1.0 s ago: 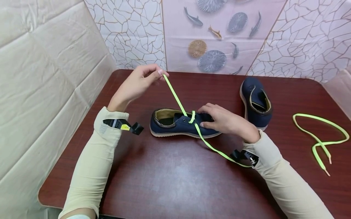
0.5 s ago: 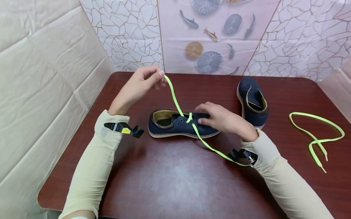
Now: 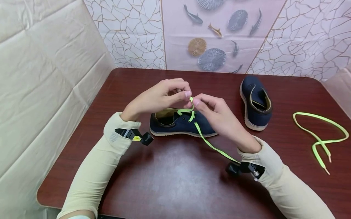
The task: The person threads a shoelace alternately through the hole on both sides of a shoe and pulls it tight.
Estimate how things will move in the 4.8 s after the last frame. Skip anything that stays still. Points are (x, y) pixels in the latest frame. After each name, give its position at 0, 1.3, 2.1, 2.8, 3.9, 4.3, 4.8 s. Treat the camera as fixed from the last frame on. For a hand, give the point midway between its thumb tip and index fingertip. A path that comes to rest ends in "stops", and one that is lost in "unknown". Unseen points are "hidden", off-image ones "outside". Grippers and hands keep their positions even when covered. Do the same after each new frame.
navy blue shoe: (184, 125) (187, 130) stops
neon yellow shoelace: (192, 118) (202, 125) (201, 128) (201, 125) (195, 121) (195, 123) (189, 118)
left hand: (192, 98) (190, 111) (188, 111) (184, 112) (167, 98) (169, 103) (187, 114)
right hand: (193, 103) (193, 115) (192, 119) (197, 110) (189, 114) (192, 117) (193, 119)

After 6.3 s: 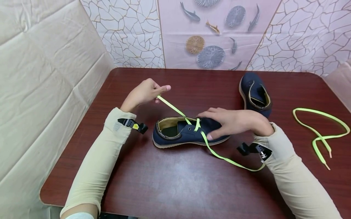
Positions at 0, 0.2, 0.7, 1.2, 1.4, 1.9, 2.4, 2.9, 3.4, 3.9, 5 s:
navy blue shoe: (190, 133) (190, 133) (184, 129) (187, 129) (191, 129) (191, 129) (190, 129) (191, 130) (190, 124) (188, 129) (188, 129)
neon yellow shoelace: (197, 125) (197, 125) (192, 122) (194, 123) (196, 128) (198, 130) (204, 133) (207, 136) (221, 138) (200, 121) (197, 123)
left hand: (169, 96) (167, 98) (167, 94) (182, 110) (183, 121) (188, 125) (188, 125) (192, 122) (212, 139) (210, 117) (210, 95)
right hand: (204, 126) (205, 131) (201, 126) (211, 139) (207, 150) (222, 148) (262, 146) (278, 133) (259, 109) (229, 91) (194, 106)

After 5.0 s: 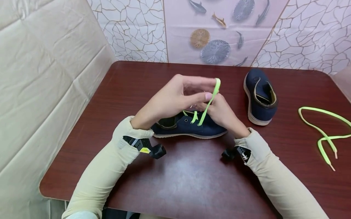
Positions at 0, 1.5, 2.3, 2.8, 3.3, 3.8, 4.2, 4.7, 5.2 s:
neon yellow shoelace: (201, 120) (198, 121) (198, 121) (198, 120) (198, 120) (196, 119) (196, 119) (196, 118) (194, 116)
left hand: (216, 91) (194, 111) (189, 114) (193, 115) (197, 107) (194, 99) (194, 94) (196, 83) (189, 64)
right hand: (198, 103) (193, 109) (194, 111) (195, 110) (194, 107) (203, 112) (206, 110) (201, 106) (198, 111)

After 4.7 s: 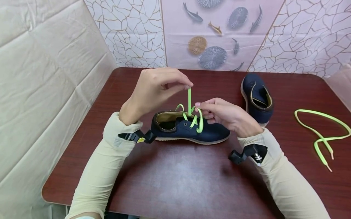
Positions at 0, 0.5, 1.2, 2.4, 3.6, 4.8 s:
left hand: (193, 87) (187, 70) (182, 63) (188, 69) (196, 114) (188, 125)
right hand: (200, 109) (196, 114) (197, 115) (198, 105) (197, 98) (194, 119)

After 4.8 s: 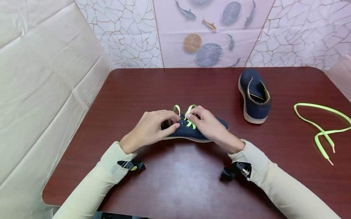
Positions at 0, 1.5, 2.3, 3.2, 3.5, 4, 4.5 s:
left hand: (183, 124) (184, 128) (185, 127) (187, 148) (187, 152) (186, 157) (185, 164)

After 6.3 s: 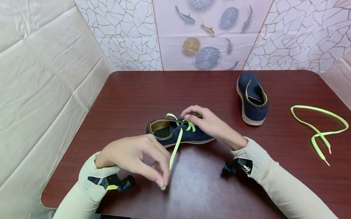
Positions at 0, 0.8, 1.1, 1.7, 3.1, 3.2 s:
navy blue shoe: (184, 131) (185, 131) (185, 131) (187, 131) (191, 94) (190, 89)
left hand: (168, 182) (161, 137) (164, 124) (165, 128) (167, 97) (165, 92)
right hand: (187, 117) (199, 131) (204, 132) (216, 135) (219, 98) (217, 94)

